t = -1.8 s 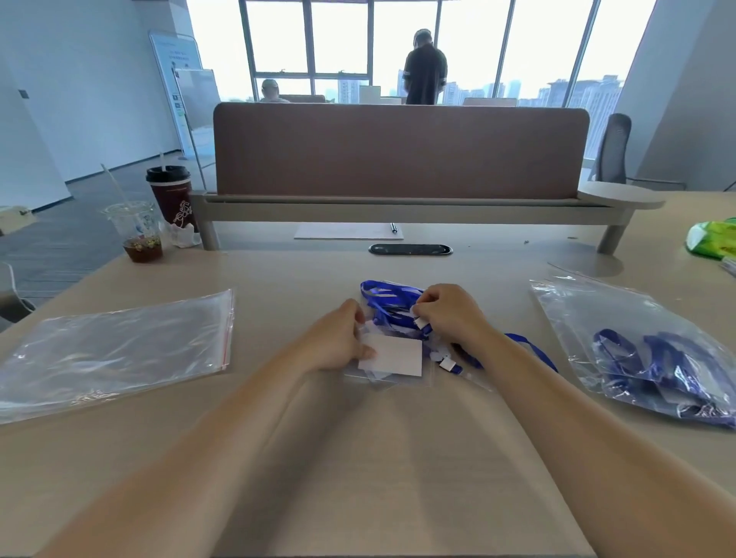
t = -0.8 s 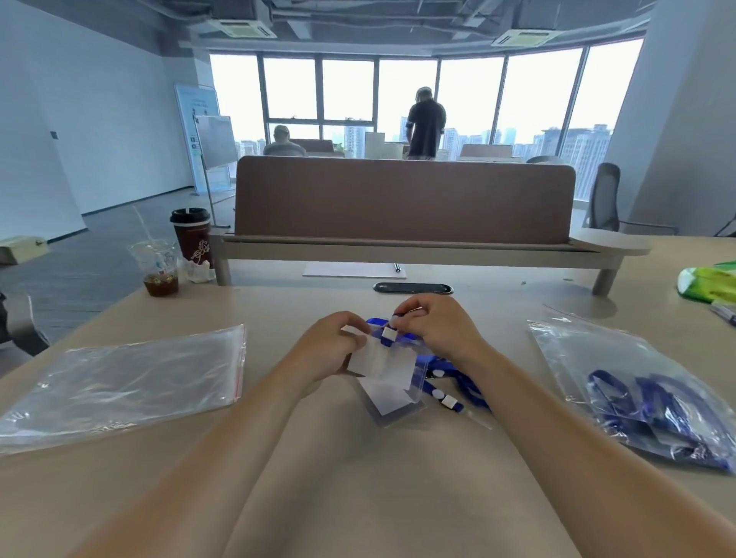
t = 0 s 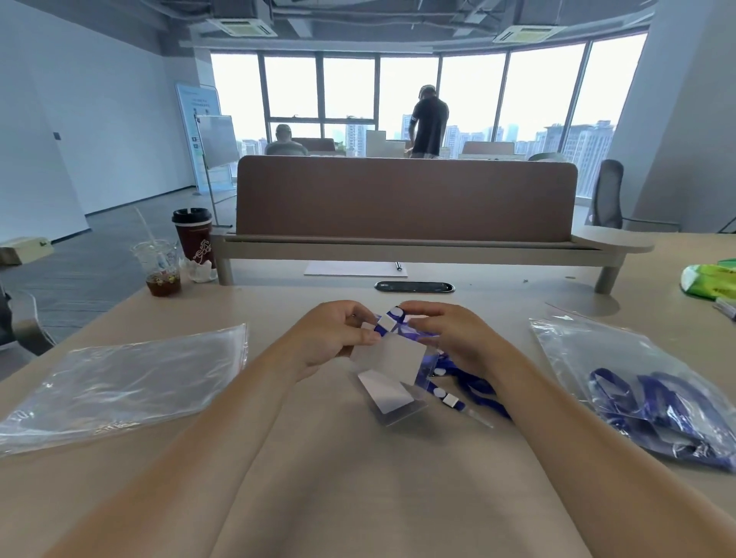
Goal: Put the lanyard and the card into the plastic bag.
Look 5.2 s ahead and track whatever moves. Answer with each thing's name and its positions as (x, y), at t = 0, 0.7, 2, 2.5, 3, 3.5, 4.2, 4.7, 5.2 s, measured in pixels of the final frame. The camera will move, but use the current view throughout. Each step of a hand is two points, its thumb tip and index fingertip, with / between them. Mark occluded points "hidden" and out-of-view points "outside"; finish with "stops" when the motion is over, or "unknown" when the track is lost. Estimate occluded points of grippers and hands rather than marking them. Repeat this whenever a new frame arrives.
card holder with blue lanyard: (393, 354) (377, 307) (374, 360) (378, 313) (371, 340) (378, 367) (333, 382) (291, 365) (293, 363)
left hand: (379, 333)/(378, 322) (357, 293)/(352, 285) (361, 342)/(361, 331) (350, 308)/(349, 301) (351, 313)/(345, 310) (366, 339)/(371, 327) (324, 349)/(314, 340) (228, 360)/(224, 367) (239, 370)/(226, 363)
right hand: (410, 324)/(397, 310) (391, 337)/(392, 321) (391, 304)/(388, 309) (398, 338)/(391, 349) (392, 341)/(390, 347) (391, 345)/(393, 332) (345, 361)/(342, 361) (301, 348)/(301, 349) (303, 348)/(305, 347)

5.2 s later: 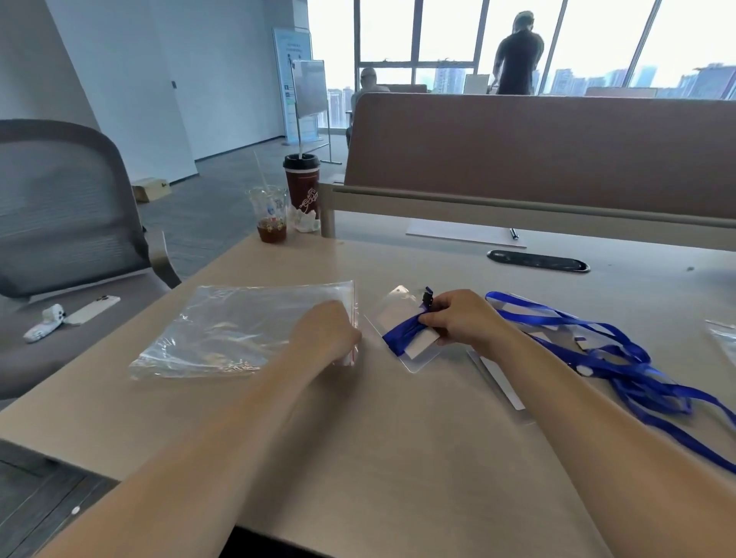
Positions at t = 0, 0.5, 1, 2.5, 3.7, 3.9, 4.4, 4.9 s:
card holder with blue lanyard: (407, 331) (412, 325) (422, 337) (440, 333) (448, 342) (451, 340) (453, 326) (448, 349)
clear zip plastic bag: (253, 329) (254, 327) (279, 329) (374, 351) (375, 387) (377, 388) (391, 386) (401, 361)
left hand: (352, 329)/(337, 320) (332, 323)/(335, 325) (354, 319)/(359, 317) (411, 341)/(412, 342) (433, 341)/(432, 337) (433, 341)/(431, 336) (417, 334)/(424, 332) (411, 302)/(419, 305)
right hand: (421, 317)/(421, 316) (426, 312)/(428, 312) (432, 322)/(438, 325) (449, 316)/(454, 323) (456, 321)/(461, 333) (459, 323)/(464, 329) (459, 295)/(466, 322) (501, 292)/(488, 290)

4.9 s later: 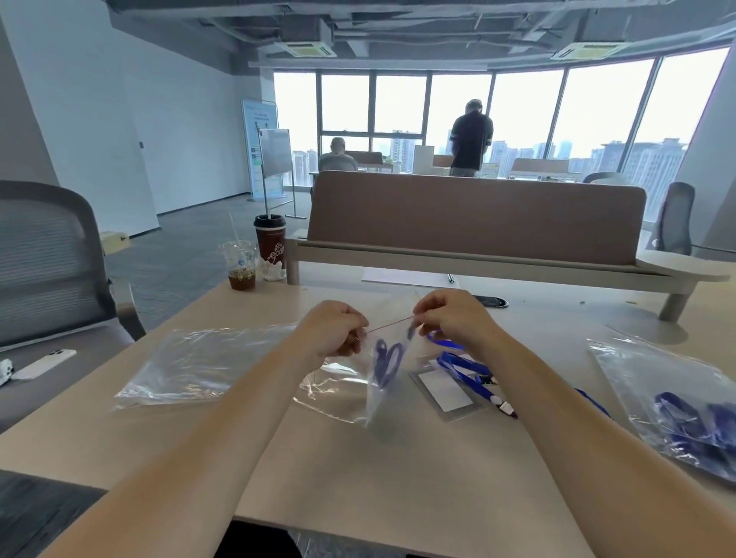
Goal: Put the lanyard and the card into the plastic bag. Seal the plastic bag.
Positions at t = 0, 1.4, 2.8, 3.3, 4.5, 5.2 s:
card holder with blue lanyard: (388, 364) (375, 364) (390, 375) (377, 386) (381, 389) (381, 391)
clear zip plastic bag: (351, 374) (382, 314) (392, 308) (387, 320) (386, 322) (388, 329)
left hand: (358, 328)/(364, 330) (346, 244)/(347, 249) (343, 218)/(358, 233) (359, 235)/(363, 239) (377, 241)/(377, 244) (381, 249)/(385, 253)
right hand: (424, 318)/(415, 317) (444, 255)/(444, 259) (461, 227)/(461, 230) (419, 247)/(423, 253) (420, 249)/(416, 243) (394, 251)/(398, 256)

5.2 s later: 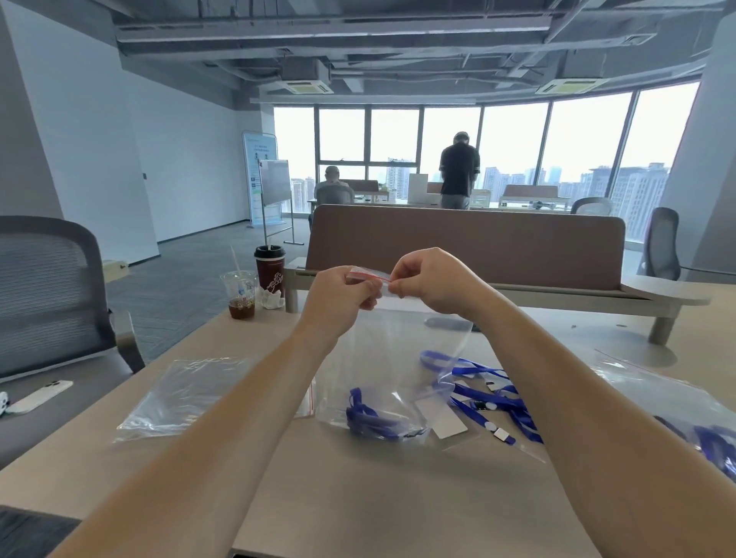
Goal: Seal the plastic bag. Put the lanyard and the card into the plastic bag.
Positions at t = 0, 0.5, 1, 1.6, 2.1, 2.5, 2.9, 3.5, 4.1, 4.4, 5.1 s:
card holder with blue lanyard: (376, 420) (381, 414) (419, 400) (648, 480) outside outside (703, 458) (720, 449) stops
clear zip plastic bag: (382, 359) (381, 349) (428, 332) (653, 381) outside outside (698, 422) (692, 431) stops
left hand: (375, 283)/(379, 287) (366, 272)/(371, 273) (399, 250)/(403, 255) (563, 262)/(584, 276) (699, 268)/(698, 304) (680, 295)/(670, 295) (638, 349)/(635, 345) (648, 346)/(639, 338) (509, 340)/(513, 348) (450, 357)/(454, 362) (451, 419)/(418, 406)
right hand: (387, 284)/(391, 290) (416, 277)/(420, 284) (498, 260)/(495, 263) (734, 271)/outside outside outside (727, 360)/outside (690, 355)/(693, 347) (542, 347)/(536, 349) (476, 375)/(474, 378) (469, 403)/(470, 406)

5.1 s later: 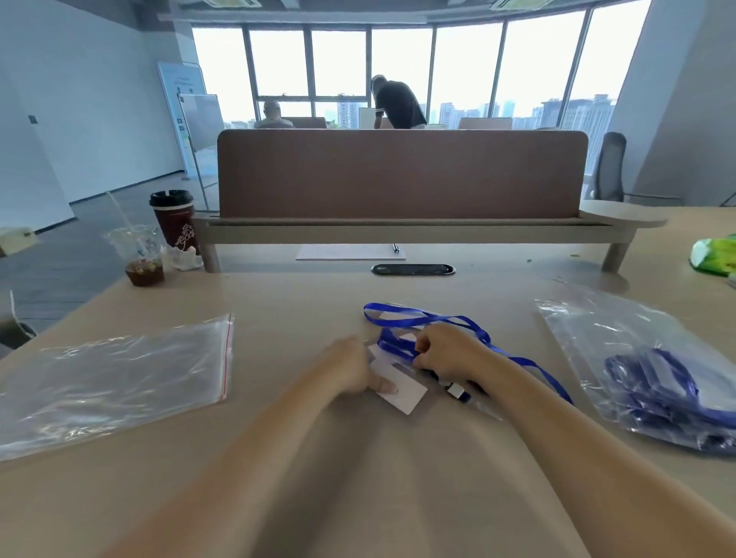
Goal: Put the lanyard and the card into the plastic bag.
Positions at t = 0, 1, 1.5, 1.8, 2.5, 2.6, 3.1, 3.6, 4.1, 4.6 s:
card holder with blue lanyard: (397, 385) (394, 366) (401, 374) (394, 364) (385, 315) (377, 299) (361, 316) (389, 360) (378, 305) (380, 331)
left hand: (396, 385)/(360, 371) (361, 330)/(368, 329) (386, 359)/(377, 336) (380, 343)/(376, 325) (361, 309)/(358, 300) (354, 299)/(348, 293) (336, 312)/(323, 308) (368, 354)/(366, 337) (355, 312)/(350, 300) (357, 320)/(348, 315)
right hand: (418, 362)/(418, 366) (405, 312)/(402, 305) (404, 316)/(408, 306) (429, 319)/(403, 295) (393, 343)/(392, 342) (392, 348)/(386, 349) (382, 366)/(373, 367) (401, 309)/(404, 311) (391, 345)/(381, 345) (394, 345)/(399, 344)

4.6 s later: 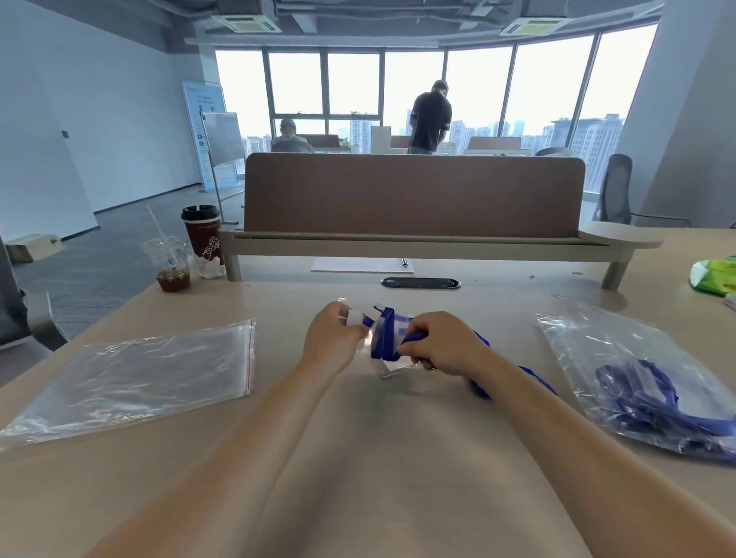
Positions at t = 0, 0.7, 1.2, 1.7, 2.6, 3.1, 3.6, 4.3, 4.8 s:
card holder with blue lanyard: (389, 335) (392, 367) (368, 360) (300, 346) (300, 348) (298, 348) (305, 350) (327, 370) (322, 362)
clear zip plastic bag: (141, 377) (141, 377) (141, 377) (141, 377) (142, 377) (141, 377) (151, 374) (197, 375) (198, 373)
left hand: (369, 325)/(360, 320) (378, 351)/(373, 333) (349, 331)/(342, 323) (233, 347)/(238, 349) (259, 359)/(233, 348) (220, 357)/(226, 359) (262, 357)/(248, 357) (277, 363)/(280, 372) (279, 370)/(283, 371)
right hand: (402, 348)/(406, 347) (387, 355)/(397, 329) (367, 347)/(373, 332) (303, 336)/(313, 329) (302, 337)/(308, 333) (301, 334)/(307, 330) (307, 337)/(311, 334) (325, 355)/(334, 355) (320, 349)/(327, 350)

